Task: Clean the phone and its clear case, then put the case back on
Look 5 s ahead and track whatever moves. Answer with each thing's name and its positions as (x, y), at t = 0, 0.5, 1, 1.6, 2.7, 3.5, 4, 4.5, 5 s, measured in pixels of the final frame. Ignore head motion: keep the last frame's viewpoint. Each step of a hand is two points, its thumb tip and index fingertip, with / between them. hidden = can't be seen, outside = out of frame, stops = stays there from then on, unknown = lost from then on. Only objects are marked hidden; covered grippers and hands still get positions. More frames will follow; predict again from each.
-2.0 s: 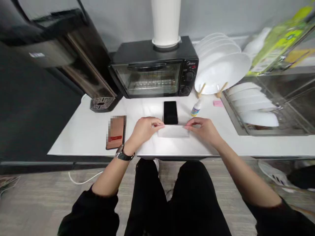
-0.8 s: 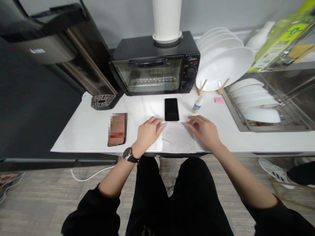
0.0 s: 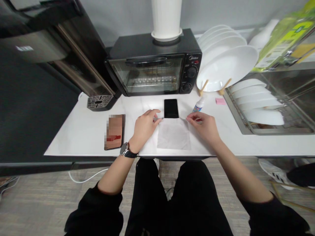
small white spray bottle: (198, 106) (196, 114) (202, 125) (218, 120) (199, 118) (201, 122) (199, 127) (192, 138) (193, 139)
small clear bottle cap: (202, 100) (200, 104) (208, 102) (215, 101) hidden hidden hidden hidden hidden
left hand: (160, 120)/(160, 114) (199, 106)/(205, 102) (188, 86)/(183, 95) (211, 105)/(216, 102) (168, 126)/(160, 123) (173, 129)/(174, 130) (166, 127)/(179, 127) (164, 123)/(172, 118) (164, 124)/(173, 119)
right hand: (187, 117)/(189, 120) (188, 111)/(189, 111) (195, 123)/(198, 126) (209, 118)/(210, 120) (191, 120)/(192, 119) (187, 130)/(196, 123) (192, 127)/(191, 112) (185, 139)/(179, 130) (187, 141)/(181, 134)

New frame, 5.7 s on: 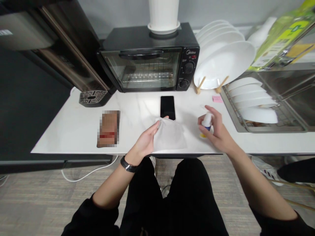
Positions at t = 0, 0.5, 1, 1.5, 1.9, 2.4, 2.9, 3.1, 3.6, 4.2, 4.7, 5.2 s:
light gray cleaning cloth: (169, 135) (169, 134) (169, 133) (170, 135) (170, 136) (170, 135) (170, 136) (169, 136) (177, 144) (171, 138) stops
small white spray bottle: (206, 125) (206, 102) stops
black smartphone: (167, 108) (167, 108) (167, 108) (167, 108) (167, 108) (167, 108) (167, 108) (167, 108) (167, 108) (167, 108) (167, 103) (168, 101)
clear phone case: (167, 108) (167, 108) (167, 108) (167, 108) (167, 108) (167, 108) (167, 108) (167, 108) (167, 108) (167, 108) (167, 104) (168, 102)
left hand: (161, 121)/(169, 118) (162, 128)/(157, 110) (167, 155)/(171, 141) (167, 158)/(171, 145) (157, 126)/(155, 119) (152, 130)/(164, 123) (162, 127)/(162, 133) (162, 128)/(163, 127) (157, 138)/(159, 138) (157, 118)/(157, 113) (166, 100)/(163, 99) (171, 111)/(169, 97)
right hand: (199, 127)/(203, 106) (197, 108)/(208, 85) (183, 123)/(181, 118) (179, 126)/(177, 117) (176, 125)/(175, 115) (176, 128)/(173, 113) (177, 135)/(173, 124) (182, 130)/(178, 122) (196, 141)/(194, 125) (181, 120)/(179, 113) (174, 100)/(172, 101) (174, 94)/(175, 100)

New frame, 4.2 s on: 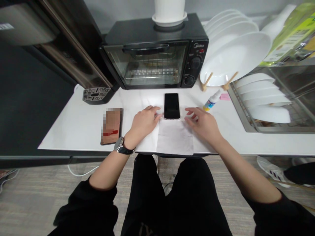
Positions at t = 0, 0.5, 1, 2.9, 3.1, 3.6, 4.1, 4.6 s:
black smartphone: (172, 106) (171, 101) (172, 98) (175, 103) (175, 104) (175, 104) (176, 103) (178, 99)
clear phone case: (172, 106) (172, 101) (173, 99) (175, 104) (176, 104) (176, 104) (177, 105) (180, 102)
left hand: (160, 116)/(160, 111) (170, 98)/(167, 96) (176, 109)/(173, 94) (173, 109)/(179, 92) (173, 110)/(179, 92) (174, 110)/(179, 93) (176, 112)/(180, 91) (179, 113)/(179, 89)
right hand: (186, 118)/(184, 111) (178, 97)/(176, 98) (179, 91)/(180, 98) unknown

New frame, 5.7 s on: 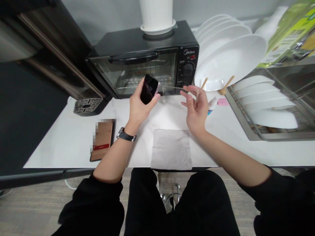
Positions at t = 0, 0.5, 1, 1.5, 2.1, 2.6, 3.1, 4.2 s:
light gray cleaning cloth: (171, 149) (171, 149) (171, 149) (171, 149) (171, 149) (171, 149) (171, 120) (159, 115)
black smartphone: hidden (167, 109) (168, 111) (166, 111) (154, 112) stops
clear phone case: (177, 96) (178, 95) (171, 102) (173, 105) (176, 108) (165, 102) hidden (154, 106)
right hand: (188, 96)/(188, 89) (189, 104)/(184, 94) (185, 101)/(183, 93) (186, 97)/(185, 87) (179, 109)/(177, 92) (180, 139)/(177, 135) (169, 109)/(171, 109) (153, 142)/(158, 114)

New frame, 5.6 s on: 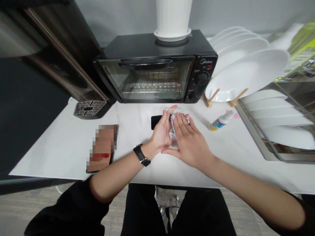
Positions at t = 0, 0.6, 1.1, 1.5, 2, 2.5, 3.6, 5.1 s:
light gray cleaning cloth: (174, 122) (171, 136) (175, 139) (176, 121) (169, 138) (178, 136) (172, 138) (174, 126)
clear phone case: (173, 123) (173, 127) (175, 128) (176, 126) (173, 127) (173, 127) (174, 127) (177, 130)
right hand: (160, 152)/(173, 119) (158, 180)/(166, 132) (160, 169)/(178, 130) (158, 140)/(177, 114) (154, 186)/(168, 140) (163, 166)/(180, 131) (161, 184)/(166, 140) (154, 161)/(168, 124)

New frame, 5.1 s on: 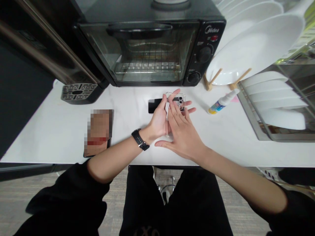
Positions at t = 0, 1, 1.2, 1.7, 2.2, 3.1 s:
light gray cleaning cloth: (172, 108) (175, 101) (171, 100) (173, 126) (177, 111) (172, 124)
right hand: (152, 143)/(166, 107) (163, 130)/(177, 102) (152, 134)/(170, 102) (162, 176)/(169, 134) (163, 142)/(177, 111) (165, 172)/(169, 136)

